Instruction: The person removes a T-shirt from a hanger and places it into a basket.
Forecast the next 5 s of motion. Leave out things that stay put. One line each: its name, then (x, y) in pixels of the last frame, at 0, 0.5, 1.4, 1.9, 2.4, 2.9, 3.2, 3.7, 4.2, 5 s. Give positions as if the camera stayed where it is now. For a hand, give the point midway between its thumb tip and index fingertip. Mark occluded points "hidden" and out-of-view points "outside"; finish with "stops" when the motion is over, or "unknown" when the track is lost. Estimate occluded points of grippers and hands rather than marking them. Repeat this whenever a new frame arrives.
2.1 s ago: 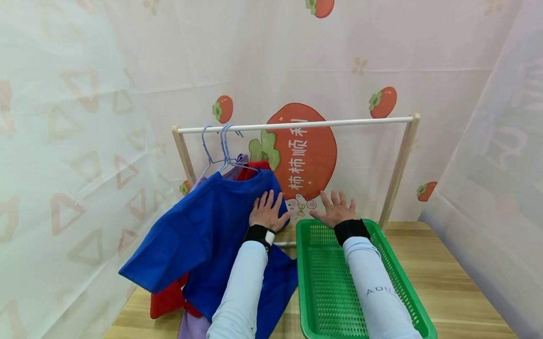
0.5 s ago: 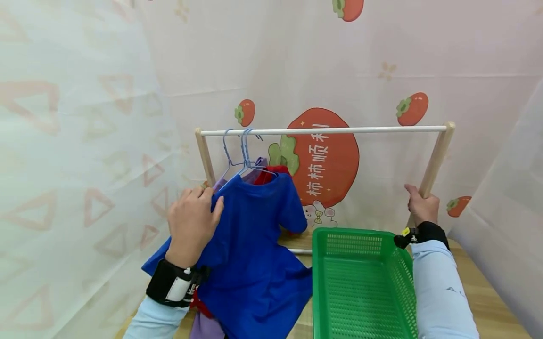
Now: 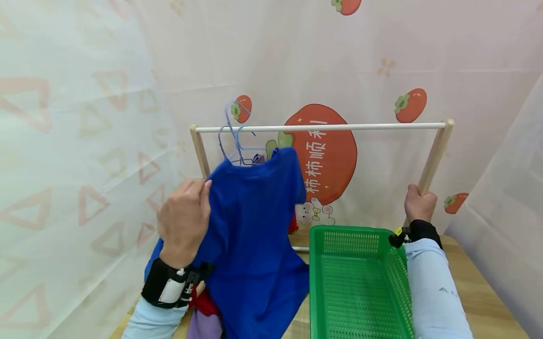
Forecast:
blue T-shirt: (248, 240) (261, 253) (278, 279) (280, 268) (272, 279) (270, 286) (274, 276) (279, 281) (283, 276) (292, 278)
blue wire hanger: (241, 153) (249, 192) (280, 241) (297, 238) (299, 240) (305, 237) (309, 237) (314, 243) (326, 267) (392, 265)
left hand: (204, 187) (208, 224) (250, 282) (280, 283) (287, 302) (280, 323) (277, 307) (256, 279) (266, 250) (281, 256)

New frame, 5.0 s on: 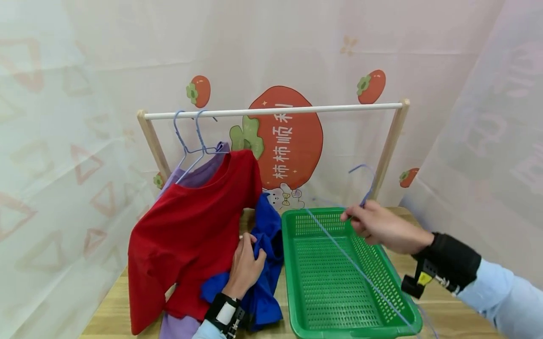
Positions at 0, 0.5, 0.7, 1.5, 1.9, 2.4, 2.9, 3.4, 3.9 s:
blue T-shirt: (266, 268) (265, 271) (263, 269) (264, 266) (262, 275) (256, 278) (254, 267) (311, 225) (330, 281)
blue wire hanger: (363, 247) (351, 174) (339, 166) (327, 165) stops
left hand: (254, 247) (251, 250) (253, 251) (258, 256) (256, 266) (251, 269) (245, 235) (303, 189) (310, 246)
right hand: (341, 216) (332, 148) (322, 143) (318, 154) (250, 246) unknown

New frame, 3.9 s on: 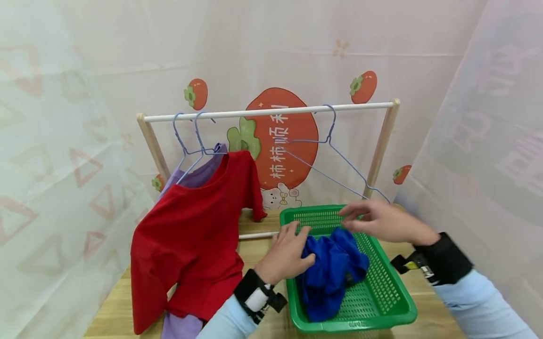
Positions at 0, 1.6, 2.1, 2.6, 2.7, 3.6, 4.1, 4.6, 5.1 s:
red T-shirt: (195, 231) (213, 231) (236, 257) (239, 269) (239, 269) (213, 278) (220, 281) (220, 268) (217, 270)
blue wire hanger: (204, 157) (206, 146) (241, 205) (248, 226) (249, 226) (254, 235) (265, 237) (275, 240) (291, 265)
left hand: (309, 242) (173, 191) (209, 243) (225, 265) (227, 266) (247, 271) (264, 290) (246, 282) (235, 243)
right hand: (341, 220) (371, 162) (365, 163) (400, 166) (377, 176) (244, 224) (252, 215) (258, 211) (269, 237)

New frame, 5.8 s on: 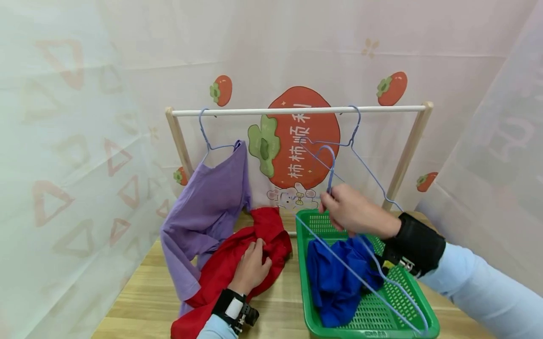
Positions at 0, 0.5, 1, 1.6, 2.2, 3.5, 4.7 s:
red T-shirt: (232, 266) (231, 264) (231, 263) (244, 263) (245, 271) (366, 250) (346, 281)
purple T-shirt: (206, 211) (206, 211) (206, 211) (206, 211) (206, 211) (206, 211) (209, 226)
blue wire hanger: (344, 245) (325, 180) (319, 180) (314, 165) stops
left hand: (263, 254) (262, 258) (262, 257) (250, 255) (247, 257) (365, 241) (185, 199)
right hand: (317, 206) (310, 148) (310, 155) (254, 229) (253, 257) (376, 242) (393, 161)

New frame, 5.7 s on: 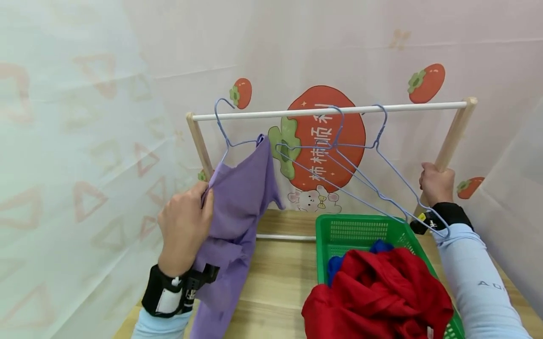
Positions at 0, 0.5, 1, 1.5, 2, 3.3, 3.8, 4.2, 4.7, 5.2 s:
purple T-shirt: (233, 221) (243, 248) (238, 258) (236, 273) (235, 278) (242, 270) (243, 268) (246, 269) (247, 267) (251, 268)
blue wire hanger: (231, 151) (255, 210) (273, 235) (281, 228) (287, 234) (296, 243) (309, 272) (331, 295) (350, 254) (308, 179)
left hand: (206, 194) (232, 246) (257, 268) (269, 265) (278, 266) (269, 295) (258, 256) (264, 265) (262, 266) (253, 271)
right hand: (422, 165) (419, 169) (479, 179) (309, 223) (278, 228) (285, 206) (292, 234) (312, 256) (316, 204) (289, 150)

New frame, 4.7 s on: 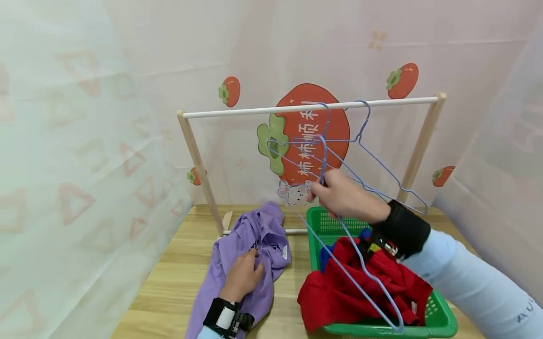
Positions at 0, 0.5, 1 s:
blue wire hanger: (339, 240) (298, 173) (292, 174)
left hand: (256, 260) (247, 265) (246, 264)
right hand: (307, 194) (280, 145) (282, 148)

